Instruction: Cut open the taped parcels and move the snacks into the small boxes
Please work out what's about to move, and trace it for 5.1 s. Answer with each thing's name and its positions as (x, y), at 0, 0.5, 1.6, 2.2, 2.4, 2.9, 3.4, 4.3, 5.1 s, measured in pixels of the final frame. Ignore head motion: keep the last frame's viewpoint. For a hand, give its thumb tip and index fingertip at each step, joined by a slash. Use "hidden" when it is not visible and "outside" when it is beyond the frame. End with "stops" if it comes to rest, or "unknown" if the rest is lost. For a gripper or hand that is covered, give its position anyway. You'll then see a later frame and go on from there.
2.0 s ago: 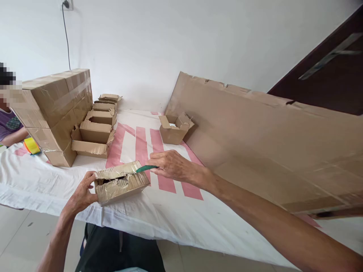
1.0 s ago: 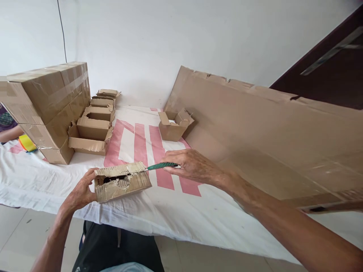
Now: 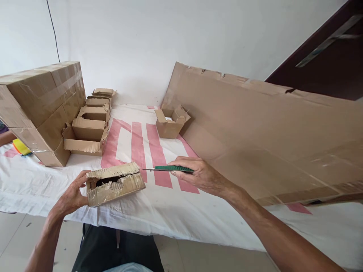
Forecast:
taped cardboard parcel: (115, 184) (107, 188) (109, 191) (109, 189) (109, 187) (109, 190) stops
green-handled knife: (169, 168) (151, 172) (124, 179) (160, 181) (156, 199) (161, 203) stops
left hand: (96, 199)/(101, 179) (91, 199)/(94, 180) (90, 203)/(94, 177) (88, 199)/(89, 173) (88, 197)/(89, 171) (91, 192)/(92, 177) (93, 173)/(87, 156) (101, 166)/(101, 170) (102, 163)/(102, 168)
right hand: (173, 169)/(167, 171) (158, 171)/(151, 172) (131, 178)/(127, 179) (164, 185)/(159, 178) (161, 204)/(158, 198) (115, 167)/(112, 165) (107, 167)/(109, 168) (105, 162)/(111, 164) (104, 163)/(105, 168)

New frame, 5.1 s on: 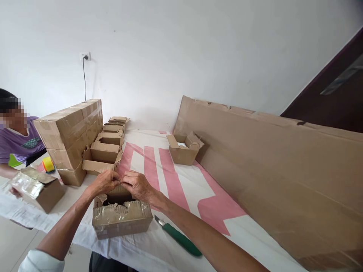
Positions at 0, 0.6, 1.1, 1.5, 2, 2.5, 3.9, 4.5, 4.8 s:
taped cardboard parcel: (121, 213) (121, 212) (121, 213) (120, 212) (120, 212) (120, 213) (119, 201) (118, 204) (120, 211)
left hand: (118, 183)/(118, 187) (117, 184)/(119, 187) (121, 184)/(120, 187) (120, 183)/(120, 187) (123, 182)/(118, 186) (123, 181)/(120, 184) (121, 179)/(116, 179) (120, 180)/(115, 182) (119, 182)/(119, 186)
right hand: (120, 183)/(120, 188) (122, 182)/(123, 186) (124, 184)/(122, 188) (126, 182)/(126, 184) (128, 183)/(124, 184) (128, 182)/(124, 182) (123, 180)/(120, 177) (120, 182)/(120, 181) (122, 182)/(122, 186)

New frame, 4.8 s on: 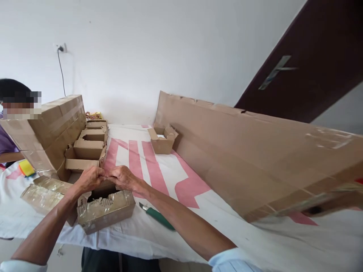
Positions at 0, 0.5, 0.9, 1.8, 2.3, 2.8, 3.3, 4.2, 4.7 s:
taped cardboard parcel: (105, 206) (108, 203) (106, 202) (109, 201) (110, 202) (110, 202) (110, 205) (113, 214) (116, 214)
white snack packet: hidden hidden hidden hidden hidden hidden (110, 208) (110, 208) (105, 214)
left hand: (103, 177)/(104, 182) (100, 180)/(100, 182) (98, 205)/(101, 202) (106, 204)/(107, 205) (109, 202)/(109, 210) (93, 211)/(92, 222) (100, 212)/(103, 212) (98, 225)/(87, 196) (101, 231)/(89, 199)
right hand: (107, 178)/(106, 181) (108, 175)/(109, 180) (115, 194)/(111, 197) (117, 195)/(123, 204) (114, 201)/(114, 208) (120, 213)/(120, 217) (119, 234)/(112, 224) (140, 217)/(139, 202) (124, 218)/(124, 218)

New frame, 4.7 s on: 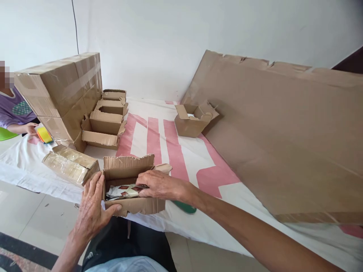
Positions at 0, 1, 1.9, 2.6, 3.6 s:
taped cardboard parcel: (132, 189) (132, 188) (125, 179) stops
white snack packet: (125, 191) (149, 159) (125, 124) (126, 126) (128, 121)
left hand: (116, 202)/(105, 173) (111, 189)/(102, 166) (110, 132)/(106, 131) (116, 138)/(113, 129) (117, 133)/(113, 124)
right hand: (140, 194)/(141, 194) (158, 147)/(159, 153) (144, 128)/(139, 126) (131, 133)/(132, 133) (136, 132)/(135, 128)

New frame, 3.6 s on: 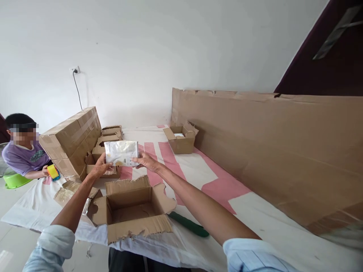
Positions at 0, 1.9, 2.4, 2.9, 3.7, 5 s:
white snack packet: (121, 153) (166, 174) (166, 174) (158, 178) (114, 160) (112, 158)
small open cardboard box: (96, 161) (113, 146) (113, 144) (117, 142) (117, 142) (113, 142)
left hand: (116, 164)/(112, 157) (117, 159)/(116, 158) (120, 157)/(119, 155) (144, 164)/(145, 159) (114, 157)/(112, 155) (107, 151)/(106, 150)
right hand: (129, 161)/(130, 157) (174, 178)/(169, 181) (174, 178)/(168, 179) (168, 181)/(163, 184) (166, 182)/(162, 180) (164, 185)/(159, 182)

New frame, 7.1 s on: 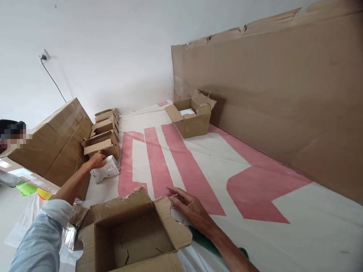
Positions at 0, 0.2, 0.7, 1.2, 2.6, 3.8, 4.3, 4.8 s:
taped cardboard parcel: (133, 236) (133, 236) (133, 236) (133, 236) (108, 177) (101, 166) (97, 172) (97, 172)
white snack packet: (106, 169) (107, 168) (106, 159) (104, 155) (96, 152) stops
left hand: (108, 162)/(107, 158) (103, 160)/(103, 159) (103, 164)/(106, 151) (103, 157)/(105, 149) (111, 183)/(114, 182) (90, 187)/(91, 174) (55, 218)/(57, 210) (59, 220)/(57, 213)

